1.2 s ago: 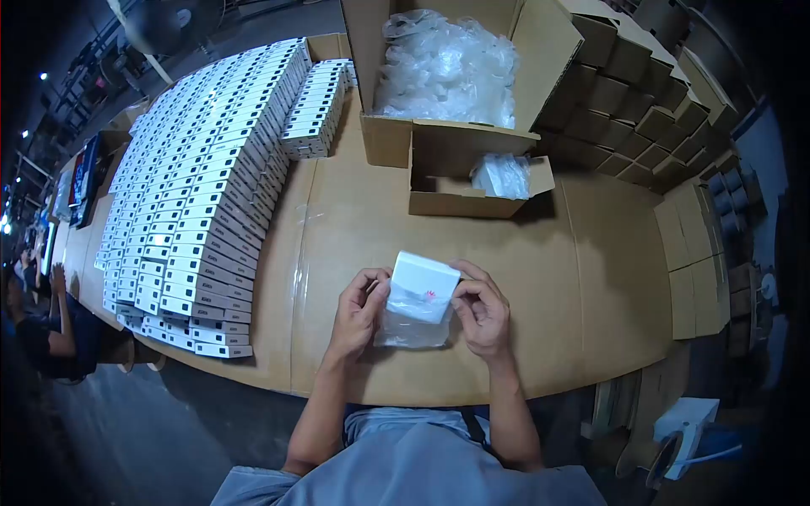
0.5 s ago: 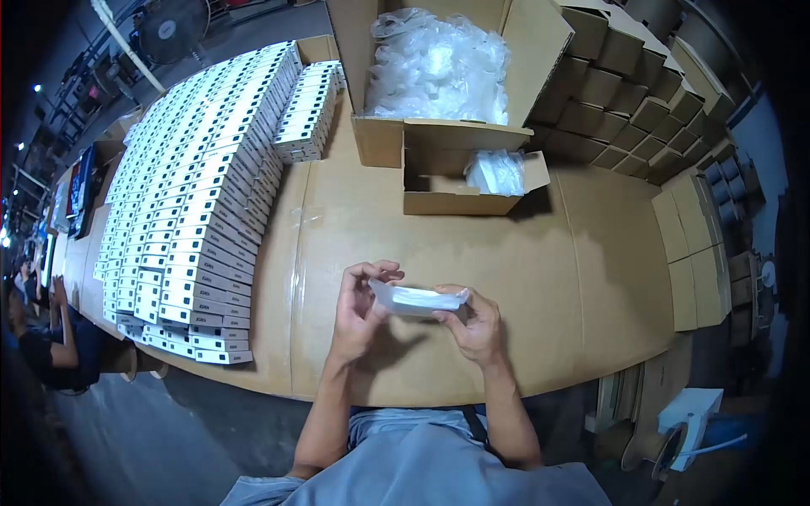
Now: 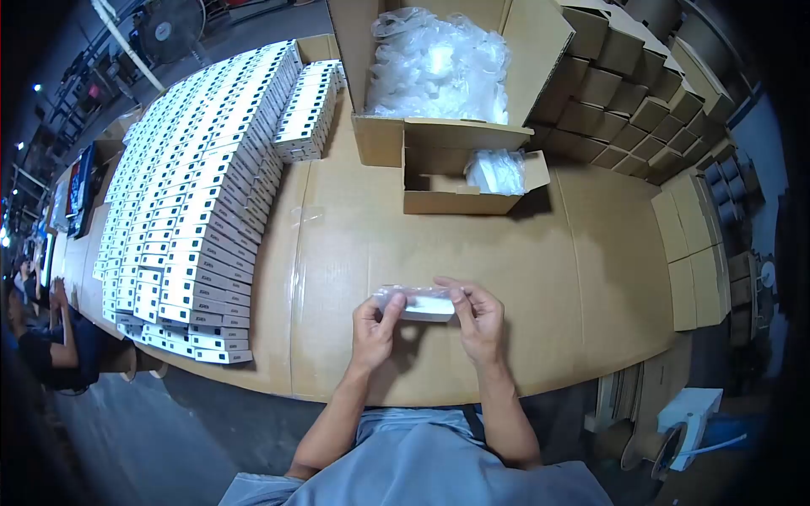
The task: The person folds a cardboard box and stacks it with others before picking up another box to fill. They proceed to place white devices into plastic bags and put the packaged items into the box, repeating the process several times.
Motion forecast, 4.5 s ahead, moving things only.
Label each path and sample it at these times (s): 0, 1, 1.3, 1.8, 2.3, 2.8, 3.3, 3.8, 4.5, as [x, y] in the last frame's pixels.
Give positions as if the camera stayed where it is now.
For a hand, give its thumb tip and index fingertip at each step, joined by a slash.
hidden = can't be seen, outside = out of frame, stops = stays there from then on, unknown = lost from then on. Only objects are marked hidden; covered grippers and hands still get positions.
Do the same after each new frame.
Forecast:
white device in clear plastic bag: [419, 304] [415, 306] [471, 210] [491, 162] [484, 168] [487, 172] [480, 173] stops
white square device: hidden hidden hidden [284, 147] [287, 145] [291, 164] [424, 284] [509, 260] [510, 227]
left hand: [399, 295]/[409, 297] [409, 316]/[409, 299] [372, 266]/[354, 224] [316, 172]/[289, 136] [295, 166]/[288, 139] [297, 186]/[297, 167] [418, 320]/[403, 305] [478, 95]/[470, 85] [420, 102]/[419, 111]
right hand: [445, 297]/[439, 292] [439, 318]/[432, 298] [488, 238]/[494, 225] [496, 194]/[505, 183] [487, 186]/[492, 175] [482, 187]/[488, 171] [422, 295]/[419, 276] [494, 285]/[498, 286] [477, 271]/[495, 231]

